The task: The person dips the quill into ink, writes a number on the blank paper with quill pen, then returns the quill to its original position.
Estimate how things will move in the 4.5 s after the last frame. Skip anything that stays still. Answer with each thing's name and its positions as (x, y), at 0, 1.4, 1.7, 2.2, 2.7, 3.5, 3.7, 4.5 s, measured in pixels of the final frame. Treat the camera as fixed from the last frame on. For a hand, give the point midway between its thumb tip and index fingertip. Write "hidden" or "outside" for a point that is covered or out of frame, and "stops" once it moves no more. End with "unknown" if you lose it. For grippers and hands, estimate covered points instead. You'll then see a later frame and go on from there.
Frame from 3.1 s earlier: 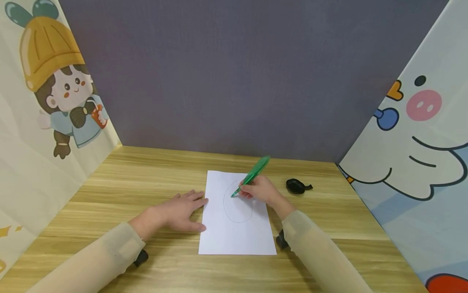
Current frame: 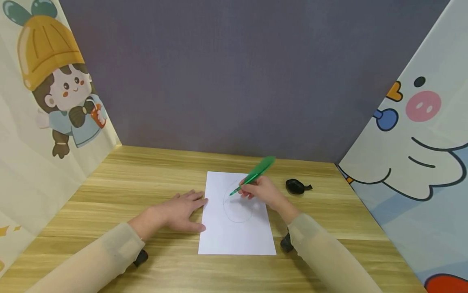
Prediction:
green feather quill pen: (253, 175) (293, 179) (304, 179) (312, 178) (309, 183) (309, 189) (300, 190) (311, 196)
right hand: (243, 188) (282, 187) (291, 185) (297, 183) (299, 183) (302, 183) (304, 182) (314, 186)

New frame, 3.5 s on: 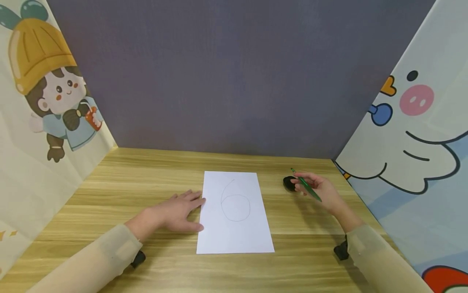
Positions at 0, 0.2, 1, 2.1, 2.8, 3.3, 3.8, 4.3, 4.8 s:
green feather quill pen: (306, 186) (297, 187) (308, 193) (316, 201) (315, 204) stops
right hand: (299, 180) (300, 180) (311, 183) (317, 193) (317, 196) stops

